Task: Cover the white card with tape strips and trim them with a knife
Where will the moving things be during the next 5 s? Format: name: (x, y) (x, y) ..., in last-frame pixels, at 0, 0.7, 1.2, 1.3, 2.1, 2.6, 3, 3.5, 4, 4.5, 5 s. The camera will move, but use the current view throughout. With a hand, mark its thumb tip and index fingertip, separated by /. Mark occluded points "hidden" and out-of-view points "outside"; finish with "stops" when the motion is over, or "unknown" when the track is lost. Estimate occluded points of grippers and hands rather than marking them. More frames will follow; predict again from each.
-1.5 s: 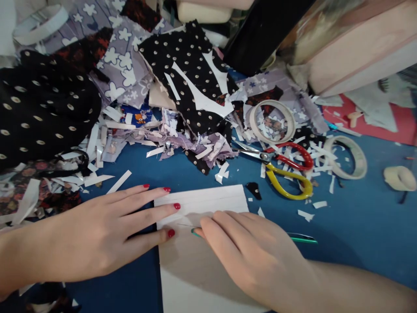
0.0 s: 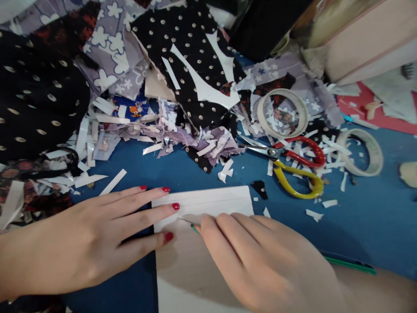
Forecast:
green craft knife: (274, 245) (280, 247) (280, 247) (279, 247) (282, 248) (282, 250) (283, 251) (284, 252) (281, 248) (282, 246) (285, 243)
right hand: (217, 234)/(199, 226) (217, 236)/(200, 226) (219, 236)/(201, 226) (219, 237)/(201, 226) (219, 240)/(202, 230) (218, 242)/(199, 230) (214, 241)/(199, 229) (217, 243)/(202, 235) (214, 241)/(203, 234) (208, 245)/(200, 229) (208, 240)/(203, 227)

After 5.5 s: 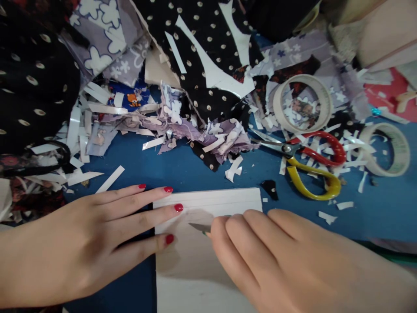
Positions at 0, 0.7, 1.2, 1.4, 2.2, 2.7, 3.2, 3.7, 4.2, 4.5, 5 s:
white card: (208, 263) (207, 262) (207, 262) (207, 263) (207, 262) (209, 264) (214, 272) (206, 284) (204, 285) (202, 281) (201, 280)
green craft knife: (301, 243) (291, 214) (292, 223) (292, 227) (296, 238) (301, 239) (308, 247) (338, 264) (258, 187) (246, 179) (243, 172)
left hand: (128, 242)/(169, 244) (132, 244)/(167, 243) (132, 243)/(165, 243) (132, 246)/(167, 243) (129, 246)/(165, 246) (135, 248)/(167, 242) (135, 244)/(169, 241) (137, 246)/(164, 242) (138, 244)/(163, 241) (141, 247)/(164, 241) (139, 251)/(164, 243)
right hand: (212, 246)/(205, 225) (209, 233)/(207, 225) (218, 236)/(216, 240) (224, 240)/(225, 251) (241, 245)/(223, 246) (238, 240)/(218, 239) (290, 230)/(243, 209) (360, 251)/(306, 238) (211, 209)/(210, 212) (205, 207)/(214, 213) (203, 205)/(211, 210)

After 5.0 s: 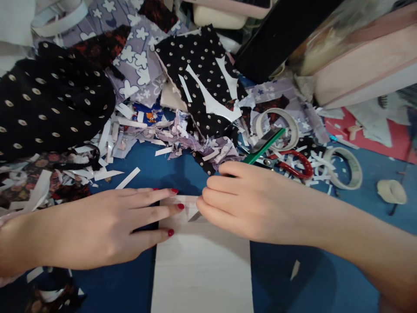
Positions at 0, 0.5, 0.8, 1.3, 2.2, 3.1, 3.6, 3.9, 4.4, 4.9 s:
white card: (203, 260) (202, 260) (203, 260) (203, 260) (203, 259) (204, 256) (204, 246) (204, 244) (205, 241) (204, 239)
green craft knife: (236, 177) (235, 165) (236, 161) (249, 170) (275, 186) (278, 187) (240, 186) (234, 188) stops
left hand: (153, 235)/(171, 234) (155, 243)/(171, 236) (152, 244)/(171, 237) (151, 246)/(170, 237) (150, 244)/(171, 237) (151, 240)/(171, 235) (152, 241)/(168, 236) (153, 240)/(169, 234) (154, 243)/(167, 235) (153, 247)/(167, 234)
right hand: (205, 200)/(210, 208) (197, 208)/(206, 208) (200, 203)/(212, 207) (209, 202)/(224, 213) (229, 207)/(233, 226) (239, 195)/(242, 219) (213, 192)/(211, 204) (211, 189)/(210, 203) stops

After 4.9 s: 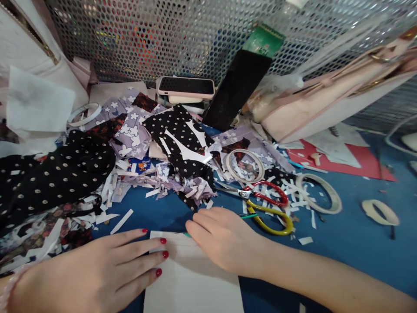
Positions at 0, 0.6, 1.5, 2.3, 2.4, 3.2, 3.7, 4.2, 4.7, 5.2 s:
white card: (192, 279) (182, 293) (181, 291) (180, 288) (179, 289) (179, 290) (180, 294) (179, 290) (182, 292) (183, 294)
green craft knife: (216, 225) (224, 228) (237, 223) (257, 233) (253, 235) (242, 234) (237, 231) (235, 212) (243, 217) (246, 218)
left hand: (145, 289)/(159, 275) (153, 277)/(160, 253) (150, 270)/(162, 253) (149, 273)/(164, 255) (149, 273)/(165, 255) (149, 273)/(168, 249) (144, 269)/(168, 252) (149, 273)/(167, 250) (147, 266)/(169, 249) (145, 268)/(167, 250)
right hand: (195, 226)/(196, 240) (204, 230)/(202, 245) (196, 234)/(201, 240) (210, 240)/(211, 248) (207, 243)/(209, 250) (199, 241)/(201, 246) (195, 244)/(198, 248) (192, 244)/(196, 245) (194, 240)/(201, 244) (197, 233)/(206, 241)

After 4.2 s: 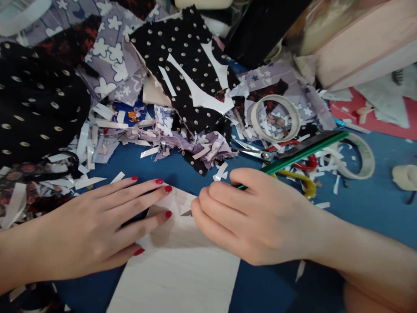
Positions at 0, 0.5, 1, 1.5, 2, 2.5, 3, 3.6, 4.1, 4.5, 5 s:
white card: (180, 257) (183, 258) (184, 259) (184, 259) (185, 259) (186, 251) (207, 248) (209, 249) (210, 252) (211, 247) (213, 254)
green craft knife: (262, 174) (273, 180) (274, 181) (294, 189) (320, 190) (280, 200) (237, 226) (216, 223) (211, 213) (211, 213) (211, 217)
left hand: (144, 241)/(165, 216) (141, 233)/(167, 215) (139, 235)/(165, 216) (138, 234)/(166, 216) (139, 239)/(166, 216) (141, 244)/(164, 215) (141, 235)/(162, 222) (142, 239)/(160, 224) (131, 257)/(141, 241) (126, 253)/(135, 246) (129, 256)/(145, 253)
right hand: (199, 212)/(200, 210) (201, 207)/(206, 209) (203, 199)/(212, 206) (218, 201)/(225, 215) (233, 194)/(235, 215) (237, 195)/(199, 189) (211, 205)/(208, 199) (181, 220)/(185, 221) (186, 217)/(185, 221) (189, 215)/(189, 223) (184, 222)/(186, 225)

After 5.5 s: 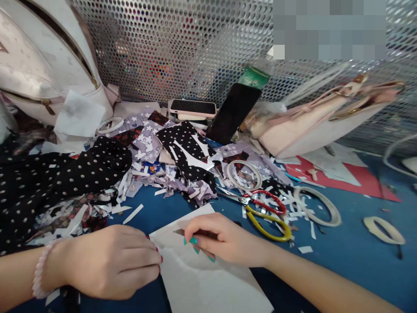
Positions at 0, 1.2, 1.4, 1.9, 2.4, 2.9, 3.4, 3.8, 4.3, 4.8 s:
white card: (206, 269) (211, 264) (209, 263) (208, 260) (203, 270) (193, 264) (193, 263) (196, 266) (194, 263) (196, 266)
green craft knife: (205, 241) (222, 218) (222, 222) (227, 219) (228, 227) (223, 237) (231, 246) (232, 249) (239, 263) (240, 269)
left hand: (152, 267)/(163, 276) (150, 263)/(165, 270) (151, 267)/(161, 282) (157, 265)/(166, 265) (153, 278)/(159, 279) (151, 266)/(159, 269) (151, 269)/(155, 272) (150, 271)/(152, 276) (147, 269)/(153, 278) (145, 274)/(155, 279)
right hand: (189, 244)/(186, 248) (199, 211)/(195, 198) (199, 213)/(192, 216) (199, 213)/(194, 223) (193, 226)/(196, 233) (191, 242)/(189, 248) (190, 248)/(188, 251) (189, 247)/(188, 253) (191, 253)/(192, 260) (195, 257)/(194, 263)

